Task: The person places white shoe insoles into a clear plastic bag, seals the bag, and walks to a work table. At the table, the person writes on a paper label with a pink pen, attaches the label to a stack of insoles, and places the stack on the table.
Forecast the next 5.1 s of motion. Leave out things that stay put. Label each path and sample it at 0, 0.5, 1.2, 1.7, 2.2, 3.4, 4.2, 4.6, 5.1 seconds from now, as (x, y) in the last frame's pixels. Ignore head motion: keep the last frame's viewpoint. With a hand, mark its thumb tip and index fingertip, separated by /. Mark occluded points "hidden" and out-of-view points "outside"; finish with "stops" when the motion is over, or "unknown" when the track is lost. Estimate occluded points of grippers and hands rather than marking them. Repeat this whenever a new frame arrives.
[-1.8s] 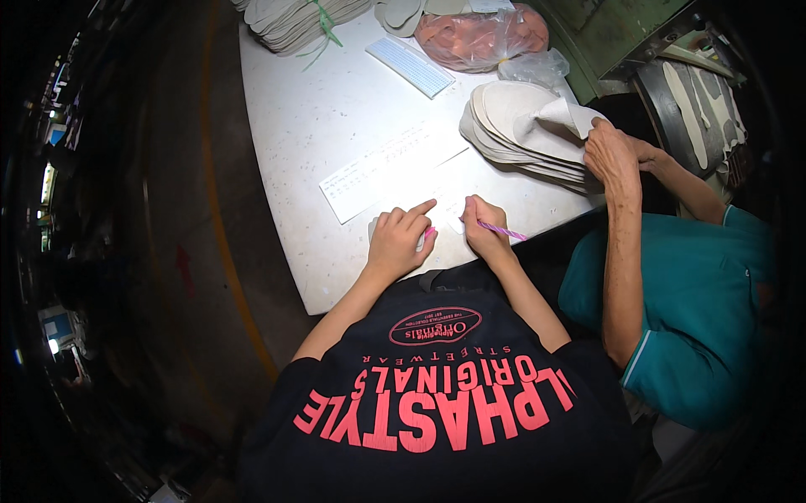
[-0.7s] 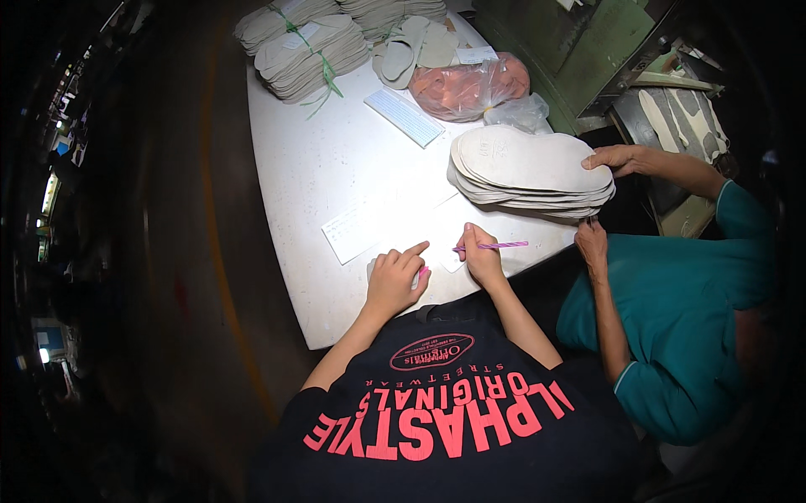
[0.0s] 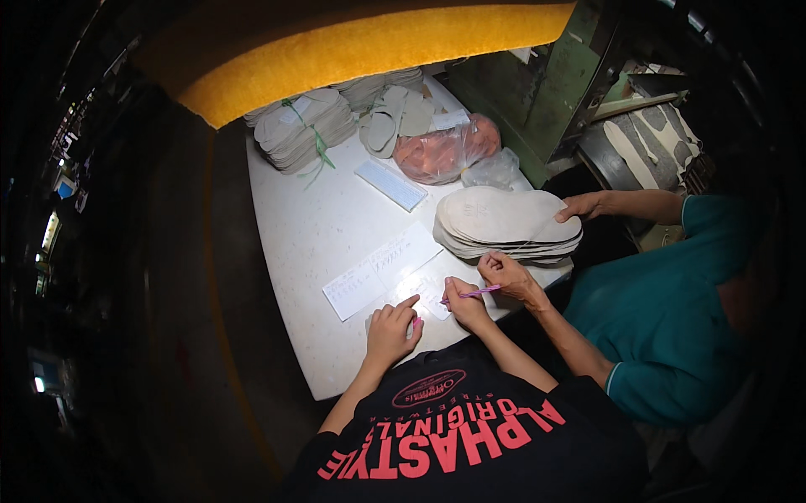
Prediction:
pink pen: (474, 293) (480, 291) (486, 287) (492, 274) (488, 268) (487, 269) (489, 271) (486, 272) (485, 281)
right hand: (446, 279)/(445, 298) (456, 276)/(452, 297) (463, 270)/(457, 291) (464, 270)/(465, 289) (468, 261)/(471, 289) (467, 260)/(469, 289) (467, 263)/(469, 293) (464, 262)/(463, 291) (464, 265)/(456, 291)

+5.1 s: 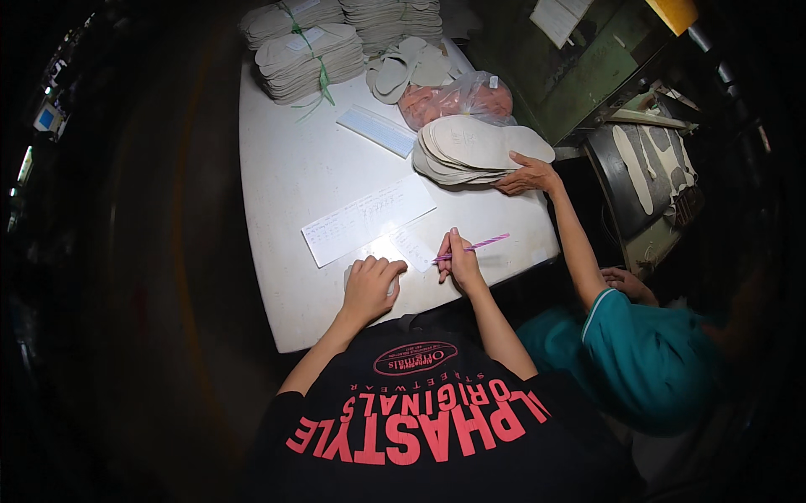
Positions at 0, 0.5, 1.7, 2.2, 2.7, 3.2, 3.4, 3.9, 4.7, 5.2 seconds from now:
pink pen: (472, 248) (471, 266) (475, 254) stops

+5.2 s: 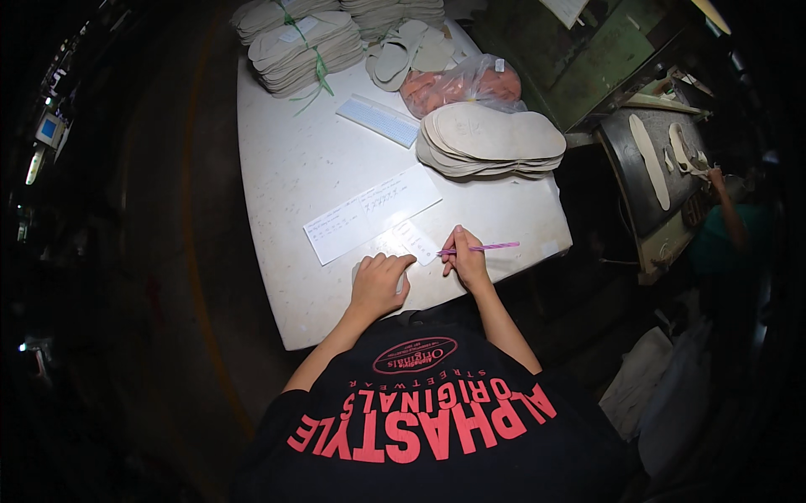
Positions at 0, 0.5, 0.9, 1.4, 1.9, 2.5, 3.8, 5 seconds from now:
pink pen: (480, 248) (479, 249) (479, 257) (464, 265) (459, 269) (462, 267) (453, 276) (476, 257)
small white paper label: (417, 243) (417, 243) (417, 243) (417, 243) (417, 243) (417, 243) (415, 242) (461, 216)
right hand: (458, 226)/(446, 248) (454, 228)/(445, 248) (451, 233)/(441, 256) (435, 242)/(436, 257) (432, 245)/(435, 259) (436, 242)/(437, 256) (432, 245)/(440, 245) (466, 241)/(483, 215)

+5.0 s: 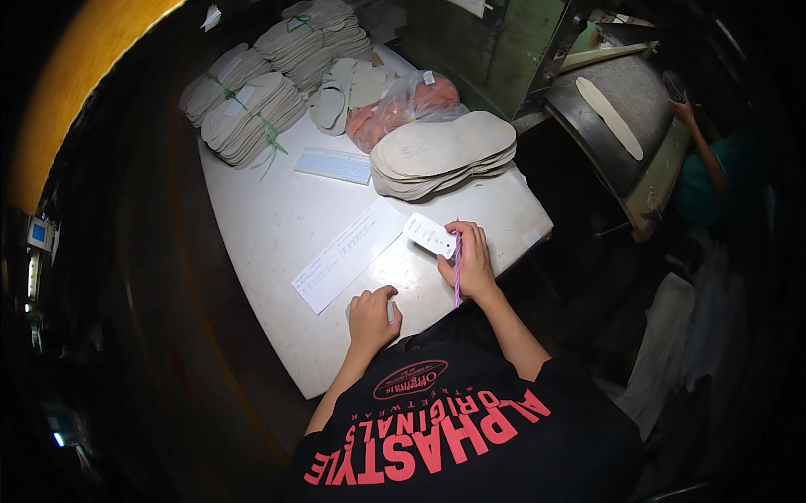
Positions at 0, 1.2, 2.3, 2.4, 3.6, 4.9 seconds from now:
pink pen: (457, 268) (501, 169) (464, 169) (470, 166) (484, 152) (441, 274)
small white paper label: (429, 235) (477, 144) (468, 142) stops
right hand: (444, 255)/(452, 226) (495, 162)/(492, 138) (470, 155)/(476, 143) (472, 153)/(479, 142) (477, 136)/(488, 128) (426, 247)/(425, 243)

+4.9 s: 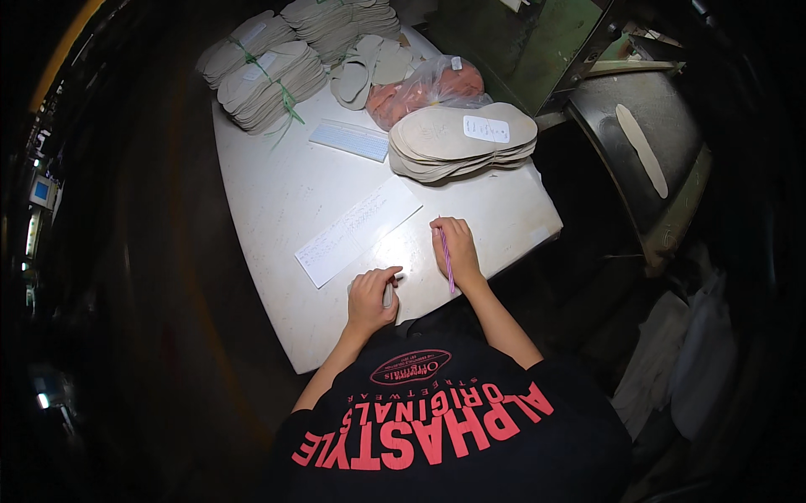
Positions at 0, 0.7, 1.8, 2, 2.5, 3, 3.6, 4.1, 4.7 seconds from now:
pink pen: (447, 260) (439, 269) (407, 280) (407, 269) (411, 265) (429, 256) (436, 256) stops
left hand: (393, 290)/(397, 268) (398, 286)/(391, 262) (401, 294)/(393, 266) (399, 292)/(393, 262) (400, 290)/(397, 262) (406, 282)/(408, 272) stops
right hand: (436, 231)/(435, 228) (403, 276)/(405, 275) (392, 278)/(398, 272) (392, 274)/(400, 268) (391, 276)/(398, 263) (470, 188)/(470, 187) (495, 140)/(476, 151) (486, 138)/(473, 139) (498, 131)/(478, 133)

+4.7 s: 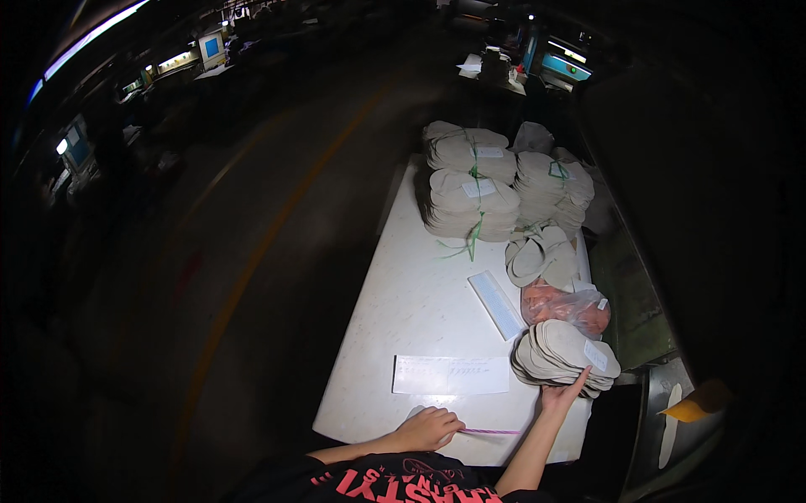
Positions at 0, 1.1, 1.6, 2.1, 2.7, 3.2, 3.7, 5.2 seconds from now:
pink pen: (485, 431) (489, 431) (487, 433) (463, 432) (468, 432) (482, 434) (478, 433) (457, 441)
small white paper label: (596, 356) (592, 369) (603, 340) (505, 286) (469, 288) stops
untied stack of white insoles: (563, 358) (560, 374) (572, 348) (473, 284) (450, 298) stops
left hand: (452, 434)/(460, 427) (453, 433)/(461, 427) (452, 434)/(460, 428) (442, 445)/(457, 428) (446, 440)/(464, 427) (453, 437)/(462, 430) (453, 434)/(460, 428) (426, 430)/(415, 435)
right hand: (591, 368)/(574, 357) (582, 380)/(574, 369) (597, 367)/(588, 342) (491, 296)/(484, 284) (418, 302)/(420, 288) (534, 273)/(532, 272) (455, 295)/(447, 294) (444, 427)/(444, 443)

